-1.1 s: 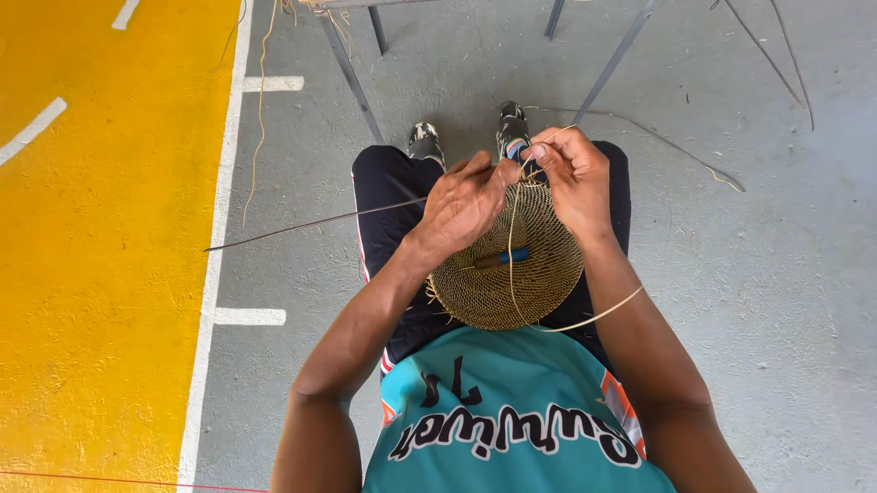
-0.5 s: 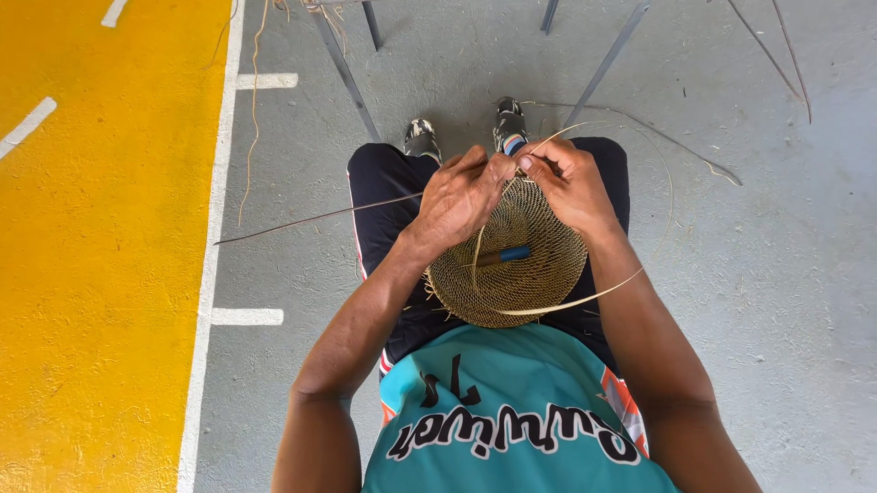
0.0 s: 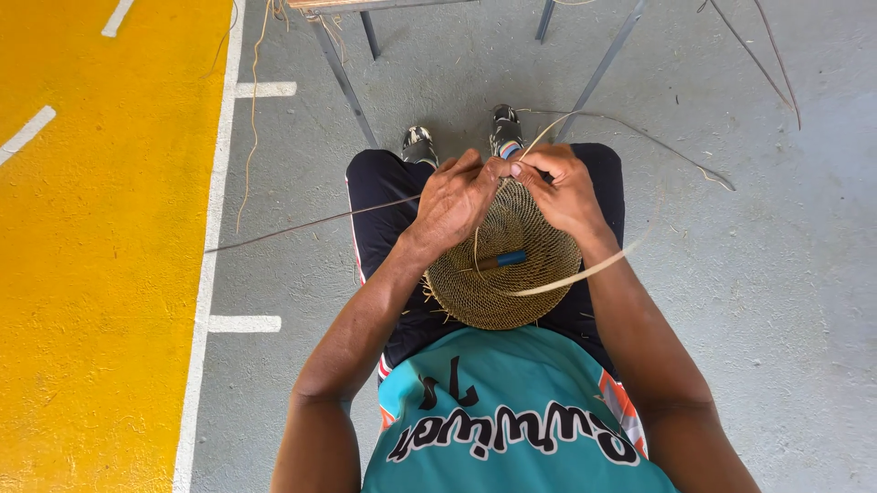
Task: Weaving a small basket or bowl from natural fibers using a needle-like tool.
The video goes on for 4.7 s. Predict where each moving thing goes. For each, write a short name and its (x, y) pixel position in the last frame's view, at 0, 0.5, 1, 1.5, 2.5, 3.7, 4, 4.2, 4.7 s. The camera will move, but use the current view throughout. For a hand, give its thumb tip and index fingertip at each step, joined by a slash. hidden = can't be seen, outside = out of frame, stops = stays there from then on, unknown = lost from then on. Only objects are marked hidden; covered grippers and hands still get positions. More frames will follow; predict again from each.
pale weaving fiber strand: (562, 283) (604, 125) (580, 68) (696, 140) (652, 182) (682, 197) (502, 306) (552, 65) (662, 214)
left hand: (493, 176)/(499, 165) (490, 170)/(492, 158) (484, 171)/(501, 139) (491, 167)/(492, 159) (489, 185)/(517, 161) (484, 170)/(492, 157) (488, 173)/(494, 159) (491, 173)/(495, 162) (492, 179)/(496, 166)
right hand: (514, 167)/(513, 163) (498, 191)/(494, 187) (496, 241)/(497, 232) (514, 167)/(509, 158) (508, 149)/(510, 151) (516, 162)/(519, 155) (510, 169)/(524, 165) (513, 162)/(521, 165) (512, 231)/(500, 215)

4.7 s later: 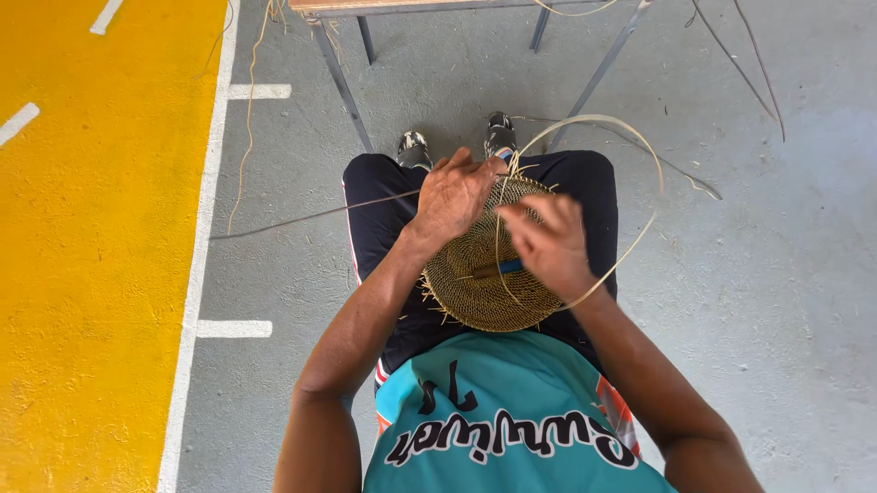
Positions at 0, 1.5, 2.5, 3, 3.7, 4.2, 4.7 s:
woven fiber basket: (499, 255) (494, 258) (497, 261) (500, 261) (496, 255) (489, 225) (508, 256)
pale weaving fiber strand: (655, 212) (700, 129) (576, 84) (544, 79) (457, 87) (509, 243) (607, 346)
dark brown vine strand: (318, 214) (308, 213) (314, 211) (321, 220) (308, 228) (293, 223) (313, 230)
left hand: (494, 179)/(498, 166) (483, 183)/(498, 168) (489, 192)/(498, 180) (483, 186)/(501, 167) (476, 180)/(490, 156) (454, 151)/(466, 127) (491, 185)/(522, 132)
right hand: (513, 229)/(501, 213) (550, 218)/(546, 206) (518, 178)/(521, 173) (516, 163)/(522, 161) (499, 228)/(513, 220) (550, 271)/(532, 264) (719, 131)/(669, 95)

